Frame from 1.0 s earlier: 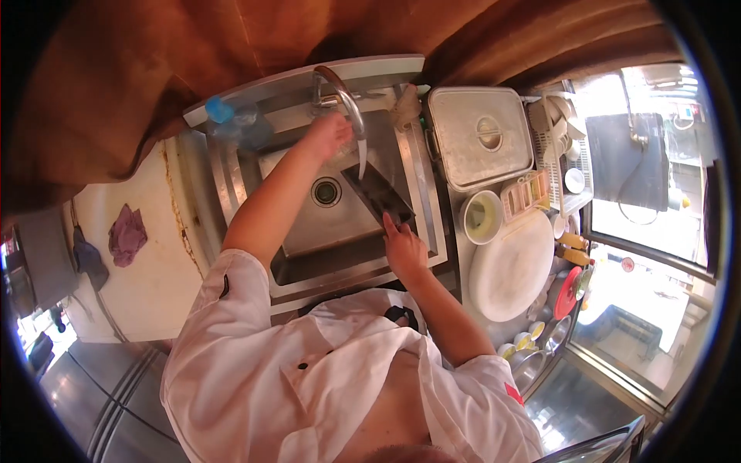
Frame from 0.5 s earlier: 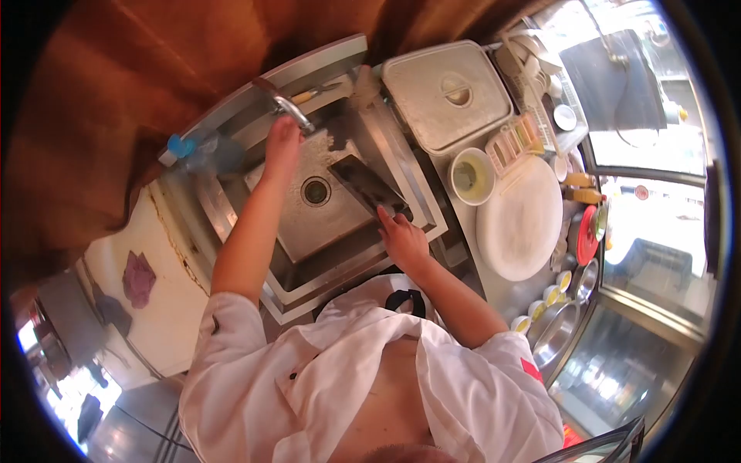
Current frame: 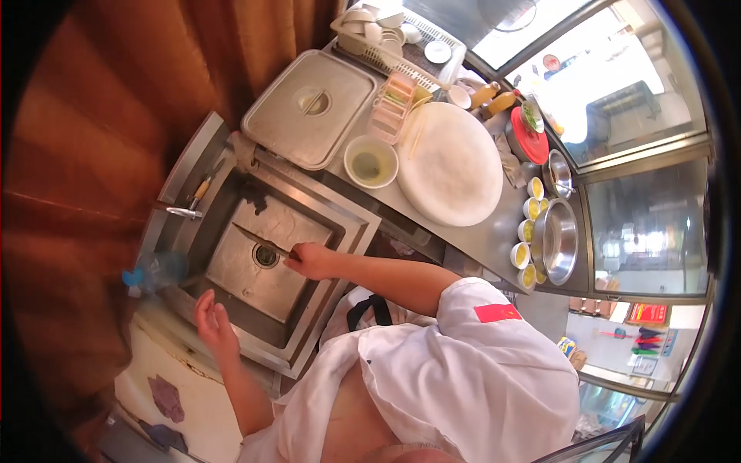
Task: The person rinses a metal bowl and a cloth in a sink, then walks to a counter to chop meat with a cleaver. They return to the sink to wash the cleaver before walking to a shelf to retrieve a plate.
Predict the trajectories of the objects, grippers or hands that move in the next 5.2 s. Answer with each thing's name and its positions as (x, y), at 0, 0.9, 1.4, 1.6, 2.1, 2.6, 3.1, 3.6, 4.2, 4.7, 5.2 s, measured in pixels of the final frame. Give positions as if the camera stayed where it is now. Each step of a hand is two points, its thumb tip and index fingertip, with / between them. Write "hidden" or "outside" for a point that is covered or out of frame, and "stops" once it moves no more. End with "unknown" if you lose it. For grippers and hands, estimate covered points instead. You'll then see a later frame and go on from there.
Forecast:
cleaver with wooden handle: (264, 242) (489, 161) (485, 159) (485, 159) (485, 159) (485, 159) hidden hidden hidden hidden hidden
left hand: (220, 304)/(213, 294) (416, 267)/(412, 258) (435, 263)/(431, 255) (449, 272)/(448, 266) (504, 352)/(502, 346) (500, 323)/(497, 319) (584, 331)/(581, 328) (592, 282)/(590, 279) (616, 232)/(614, 232) (615, 221)/(613, 221) (630, 224)/(630, 224)
right hand: (289, 261)/(298, 259) (501, 193)/(504, 182) (509, 209)/(510, 203) (475, 313)/(473, 311) (422, 410)/(417, 411) (487, 399)/(482, 399) (540, 383)/(537, 383) (594, 323)/(592, 323) (599, 299)/(597, 299) (635, 255)/(632, 257) (617, 270)/(616, 271)

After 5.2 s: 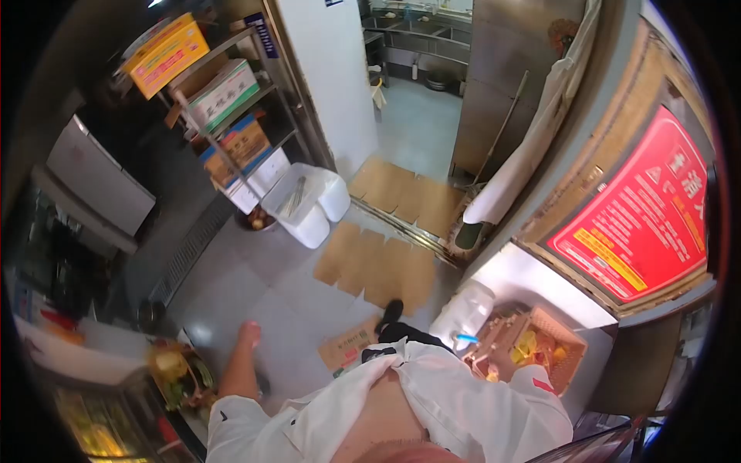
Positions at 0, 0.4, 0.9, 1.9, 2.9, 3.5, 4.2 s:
dark rectangular plate: hidden hidden hidden (513, 4) (510, 4) (459, 24) hidden
left hand: (258, 331)/(256, 331) (293, 263)/(290, 266) (329, 152)/(323, 153) (423, 49)/(422, 51) (502, 1)/outside (454, 19)/(457, 18) (441, 68)/(448, 71)
right hand: (450, 346)/(451, 342) (418, 224)/(421, 230) (443, 161)/(447, 165) (459, 67)/(459, 70) (464, 82)/(463, 83) (420, 75)/(417, 77) (394, 92)/(391, 94)

